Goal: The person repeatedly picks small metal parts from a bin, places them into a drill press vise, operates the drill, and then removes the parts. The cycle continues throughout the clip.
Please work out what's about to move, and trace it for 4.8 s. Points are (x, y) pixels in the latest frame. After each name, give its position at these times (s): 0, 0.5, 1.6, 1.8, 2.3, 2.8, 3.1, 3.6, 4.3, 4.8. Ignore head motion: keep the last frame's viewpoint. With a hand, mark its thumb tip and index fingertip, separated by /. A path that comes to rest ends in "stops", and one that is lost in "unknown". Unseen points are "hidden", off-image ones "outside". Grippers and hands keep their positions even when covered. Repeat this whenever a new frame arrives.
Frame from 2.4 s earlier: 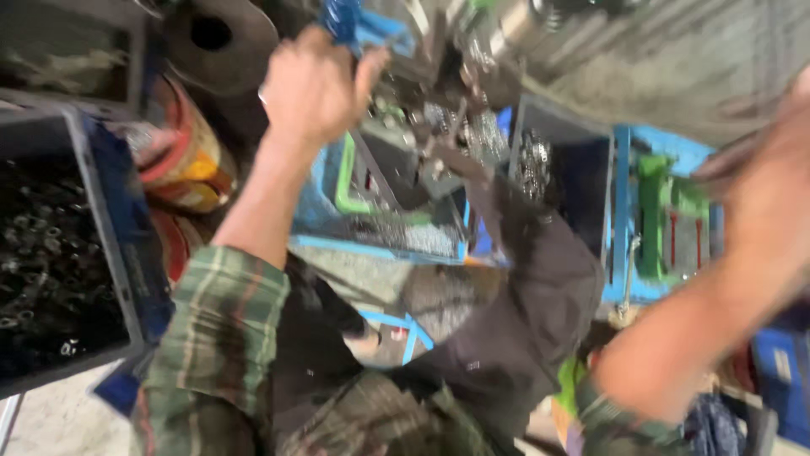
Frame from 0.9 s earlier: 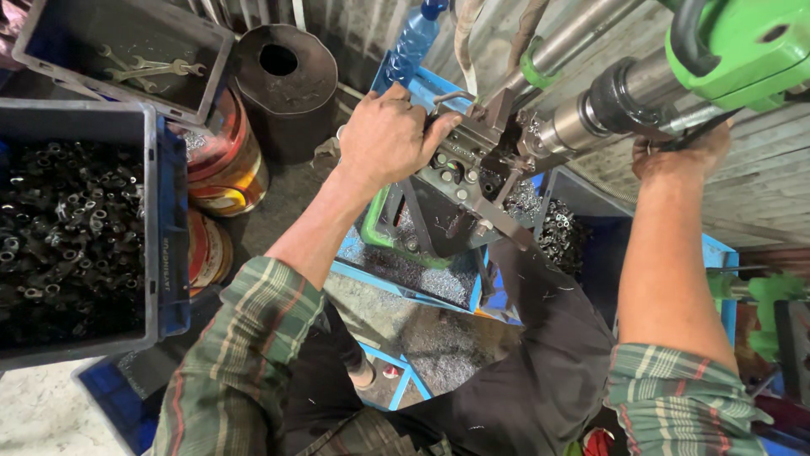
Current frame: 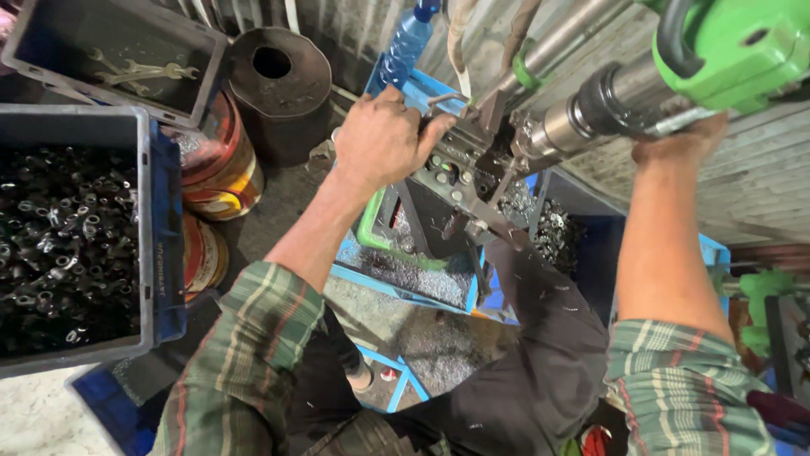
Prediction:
silver toggle clamp lever: (357, 139) (354, 142) (417, 210) (417, 210) (417, 210) (421, 194) (413, 166) (396, 156) (373, 150) (371, 147)
drill press feed handle: (683, 128) (678, 123) (693, 183) (693, 183) (693, 183) (693, 183) (693, 183) (693, 183) (694, 141) (697, 137)
small dark metal part: hidden hidden (475, 202) (384, 235) hidden hidden hidden hidden hidden hidden
small dark metal part: hidden hidden (512, 201) (522, 198) (519, 186) (506, 171) hidden hidden hidden hidden
left hand: (451, 124)/(407, 133) (446, 123)/(411, 127) (451, 184)/(470, 187) (369, 218)/(391, 219) (109, 255)/(62, 248) (364, 211)/(357, 187) (442, 123)/(435, 96) (439, 117)/(421, 109) (449, 114)/(418, 109) (450, 113)/(420, 103)
right hand: (738, 91)/(689, 80) (754, 85)/(702, 65) (514, 203)/(516, 208) (533, 202)/(534, 194) (520, 187)/(532, 181) (507, 176)/(521, 180) (527, 187)/(539, 181) outside (705, 138)/(674, 143) (717, 120)/(685, 114)

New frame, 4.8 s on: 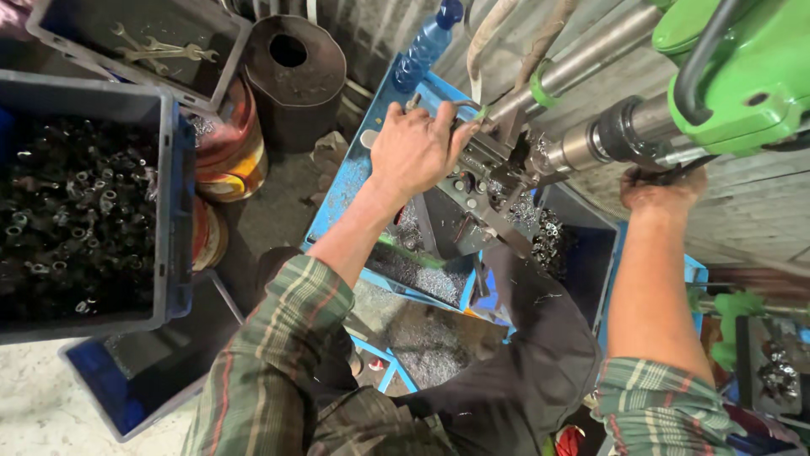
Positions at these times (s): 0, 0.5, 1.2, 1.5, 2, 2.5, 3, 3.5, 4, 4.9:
silver toggle clamp lever: (400, 155) (400, 149) (403, 149) (402, 147) (407, 216) (406, 215) (406, 215) (406, 215) (427, 197) (391, 183)
drill press feed handle: (683, 168) (673, 165) (672, 160) (673, 158) (695, 209) stops
small dark metal part: hidden hidden hidden hidden hidden hidden (557, 226) (513, 209) (512, 191) (513, 180)
left hand: (472, 129)/(445, 116) (474, 128)/(447, 114) (473, 127)/(446, 115) (474, 126)/(447, 113) (378, 201)/(405, 225) (482, 194)/(502, 176) (394, 229)/(411, 233) (134, 247)/(90, 233) (438, 210)/(426, 182) (450, 154)/(434, 124)
right hand: (702, 153)/(675, 144) (704, 141)/(682, 125) (716, 120)/(692, 104) (735, 87)/(702, 74) (615, 172)/(609, 176) (507, 240)/(521, 219) (580, 223)/(566, 222) (525, 222)/(525, 201) (518, 202)/(525, 187) (516, 187)/(531, 180)

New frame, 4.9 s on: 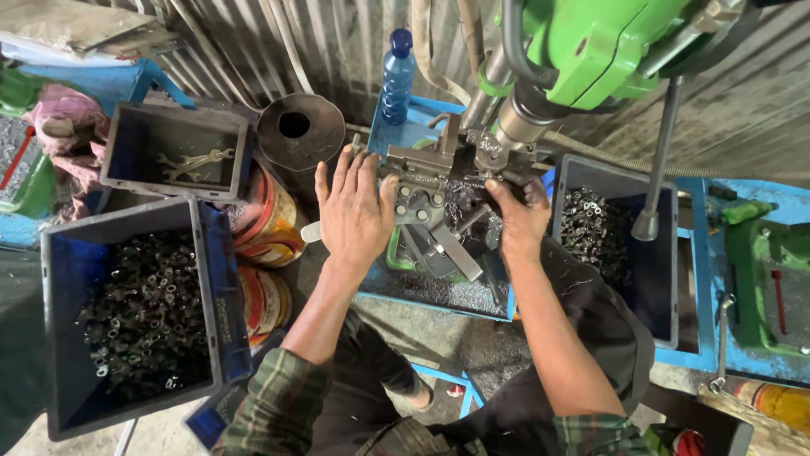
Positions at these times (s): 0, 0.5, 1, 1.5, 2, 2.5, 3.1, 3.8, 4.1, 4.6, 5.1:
silver toggle clamp lever: (347, 223) (352, 194) (354, 197) (352, 195) (350, 196) (351, 196) (349, 196) (349, 195) (348, 193) (362, 235) (367, 250)
drill press feed handle: (661, 157) (661, 157) (671, 130) (678, 112) (682, 107) (667, 107) (646, 108) (622, 110) (620, 108) (662, 157) (662, 157)
left hand: (391, 180)/(371, 157) (410, 157)/(383, 123) (409, 155)/(384, 134) (406, 152)/(384, 137) (407, 152)/(385, 140) (407, 151)/(385, 142) (407, 150)/(383, 140) (407, 150)/(382, 140) (406, 148)/(383, 143) (369, 210)/(342, 187) (420, 227)/(451, 211)
right hand: (492, 185)/(507, 173) (657, 218)/(665, 206) unknown

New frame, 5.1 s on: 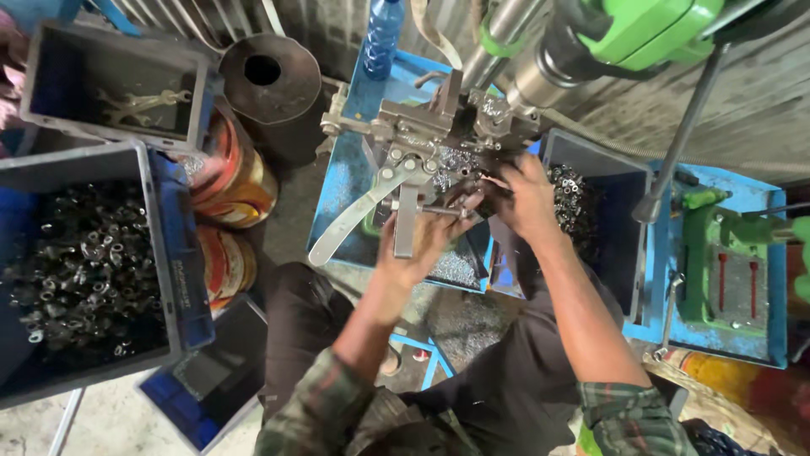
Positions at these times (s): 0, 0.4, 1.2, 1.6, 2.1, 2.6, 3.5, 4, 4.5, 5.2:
silver toggle clamp lever: (351, 218) (351, 218) (351, 218) (374, 192) (330, 177) (336, 165) (342, 150) stops
drill press feed handle: (683, 132) (683, 132) (683, 132) (683, 132) (683, 132) (683, 132) (691, 113) (695, 106) (689, 75) (678, 75)
small dark metal part: hidden hidden (485, 159) (482, 159) (497, 148) hidden hidden hidden hidden hidden
left hand: (408, 193)/(442, 177) (429, 167)/(455, 157) (135, 271)/(120, 282) (382, 212)/(365, 187) (399, 135)/(371, 96) (408, 124)/(372, 88) (406, 116)/(376, 90) (392, 102)/(380, 98) stops
right hand: (490, 188)/(493, 166) (476, 193)/(473, 180) (496, 162)/(496, 150) (494, 159)/(497, 151) (511, 153)/(502, 151) (497, 141)/(491, 133) unknown

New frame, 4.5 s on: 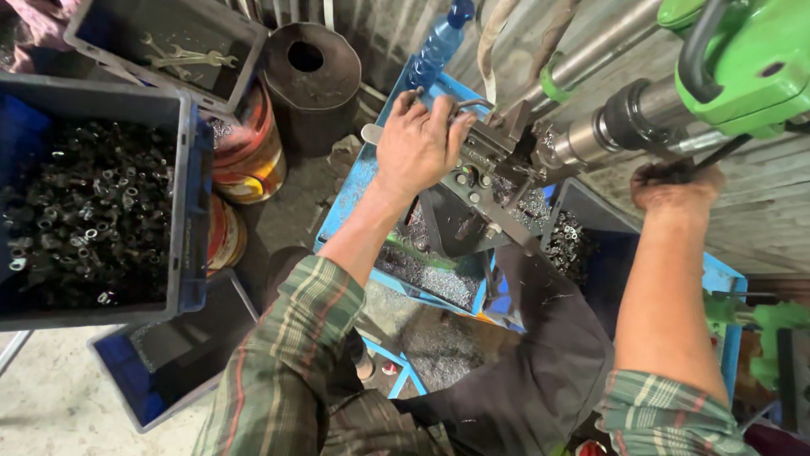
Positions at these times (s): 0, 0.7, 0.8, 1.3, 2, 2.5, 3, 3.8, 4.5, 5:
silver toggle clamp lever: (401, 149) (402, 149) (401, 149) (400, 149) (399, 150) (398, 212) (376, 188) (376, 188) (376, 188) (392, 151)
drill press feed handle: (709, 158) (703, 156) (704, 156) (695, 151) (695, 148) (717, 200) stops
small dark metal part: hidden hidden hidden hidden hidden hidden hidden (533, 211) (520, 177) hidden
left hand: (470, 117)/(453, 109) (471, 115)/(451, 112) (471, 114)/(452, 111) (470, 113)/(449, 114) (468, 114)/(446, 114) (365, 204)/(392, 229) (472, 196)/(503, 169) (241, 229)/(221, 238) (231, 200)/(216, 191) (470, 137)/(452, 98)
right hand: (707, 153)/(684, 146) (727, 136)/(699, 126) (732, 131)/(703, 121) (734, 124)/(708, 115) (772, 83)/(734, 76) (613, 183)/(616, 187) (523, 217)/(526, 197) (544, 211)/(548, 201) (529, 183)/(523, 180) unknown

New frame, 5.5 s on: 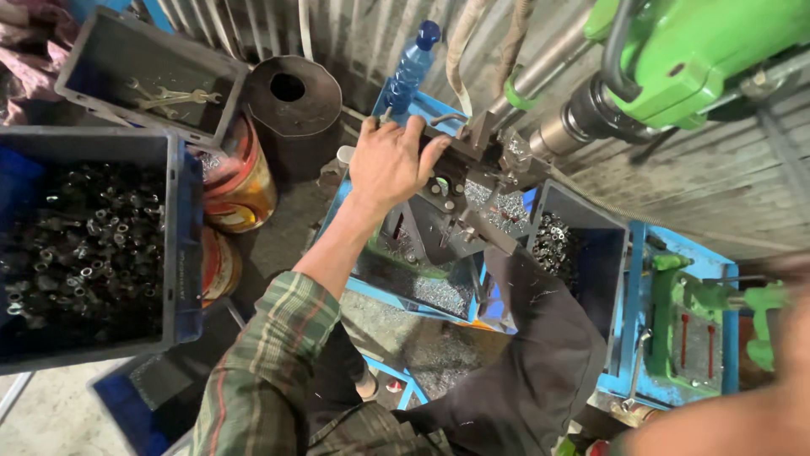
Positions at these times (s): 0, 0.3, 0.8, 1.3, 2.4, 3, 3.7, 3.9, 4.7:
silver toggle clamp lever: (377, 166) (381, 166) (382, 166) (380, 166) (376, 167) (375, 163) (379, 228) (379, 222) (379, 222)
drill press feed handle: (782, 146) (682, 181) (683, 150) (668, 152) (655, 145) (651, 140) (670, 192) stops
left hand: (445, 141)/(416, 133) (446, 140)/(416, 135) (441, 134)/(418, 131) (440, 134)/(419, 127) (440, 134)/(417, 129) (439, 133)/(417, 127) (352, 219)/(383, 233) (385, 220)/(426, 224) (356, 237)/(370, 235)
right hand: (790, 295)/(751, 266) (693, 185)/(624, 189) (683, 147)/(655, 153) (683, 135)/(659, 137) (700, 120)/(671, 116) (727, 75)/(697, 56) (555, 200)/(556, 204) (488, 239)/(497, 229) (520, 218)/(523, 212)

